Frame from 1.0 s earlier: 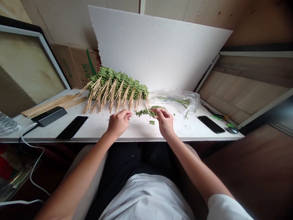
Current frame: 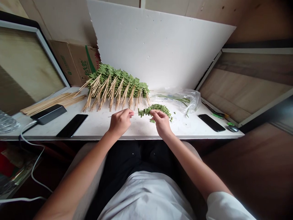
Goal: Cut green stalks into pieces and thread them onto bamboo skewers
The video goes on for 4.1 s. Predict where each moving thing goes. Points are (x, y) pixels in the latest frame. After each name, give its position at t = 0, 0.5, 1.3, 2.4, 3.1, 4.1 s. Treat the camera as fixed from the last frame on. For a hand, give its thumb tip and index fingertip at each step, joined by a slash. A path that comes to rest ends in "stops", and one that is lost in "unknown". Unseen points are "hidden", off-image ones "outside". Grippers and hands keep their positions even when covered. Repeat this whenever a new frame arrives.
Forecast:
bamboo skewer with green stalk pieces: (139, 113) (134, 109) (137, 111) (139, 112) (139, 113) (137, 111)
short green stalk piece: hidden (152, 119) (158, 105) (158, 105) (155, 109) hidden
left hand: (129, 114)/(133, 115) (126, 111)/(128, 112) (129, 112)/(131, 113) (131, 113)/(133, 115) (130, 114)/(133, 116) (129, 113)/(131, 114)
right hand: (151, 111)/(151, 114) (150, 120)/(154, 119) (159, 105)/(157, 106) (159, 105)/(158, 106) (155, 109)/(155, 109) (152, 119)/(153, 119)

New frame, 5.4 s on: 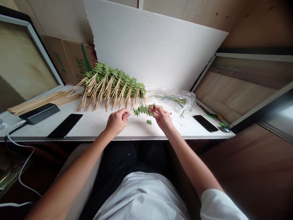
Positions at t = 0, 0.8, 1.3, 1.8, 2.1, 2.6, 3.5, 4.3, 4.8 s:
short green stalk piece: (154, 106) (153, 107) (149, 111) hidden hidden hidden hidden hidden hidden
short green stalk piece: hidden hidden hidden hidden (150, 120) (155, 107) (154, 107) (150, 110) (154, 106)
right hand: (155, 105)/(153, 107) (155, 106)/(154, 107) (151, 110)/(149, 112) (149, 117)/(148, 117) (151, 119)/(149, 120) (155, 108)/(154, 108) (154, 107)/(153, 108) (152, 109)/(152, 110) (154, 108)/(154, 106)

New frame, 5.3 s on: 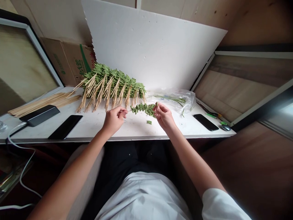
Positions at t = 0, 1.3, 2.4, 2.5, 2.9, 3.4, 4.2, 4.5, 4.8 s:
short green stalk piece: (156, 105) (156, 104) (155, 104) (156, 104) (156, 105) (154, 104) (152, 107) (148, 111) hidden
right hand: (156, 107)/(156, 105) (155, 106)/(154, 105) (154, 106)/(154, 106) (154, 107)/(155, 105) (154, 107)/(154, 106) (155, 107)/(155, 106) (152, 107)/(152, 108) (149, 110)/(149, 111) (148, 110)/(147, 109)

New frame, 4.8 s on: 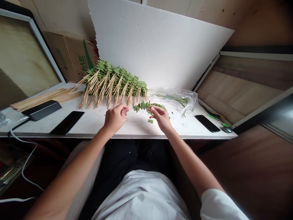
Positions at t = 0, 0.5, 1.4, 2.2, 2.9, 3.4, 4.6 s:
short green stalk piece: hidden (151, 121) (160, 103) (160, 102) (158, 102) (155, 105) hidden
left hand: (125, 109)/(128, 110) (125, 110)/(128, 111) (131, 112)/(131, 114) (132, 112)/(132, 113) (130, 113)/(132, 114) (129, 113)/(131, 114) (127, 111)/(128, 112)
right hand: (151, 109)/(149, 108) (149, 121)/(151, 121) (161, 104)/(159, 103) (160, 105)/(160, 102) (158, 105)/(158, 103) (157, 105)/(157, 105) (151, 123)/(150, 122)

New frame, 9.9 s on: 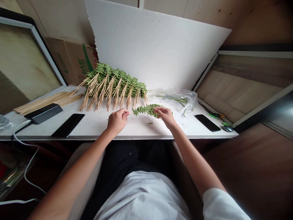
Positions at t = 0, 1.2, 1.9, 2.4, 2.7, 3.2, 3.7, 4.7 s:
short green stalk piece: hidden hidden hidden (150, 114) (155, 108) (153, 108) (154, 107) (152, 110)
right hand: (154, 109)/(153, 108) (154, 108)/(154, 108) (150, 114)/(148, 112) (149, 115)/(150, 114) (156, 107)/(155, 107) (154, 108)/(153, 108) (155, 107)/(154, 108) (153, 109)/(153, 109)

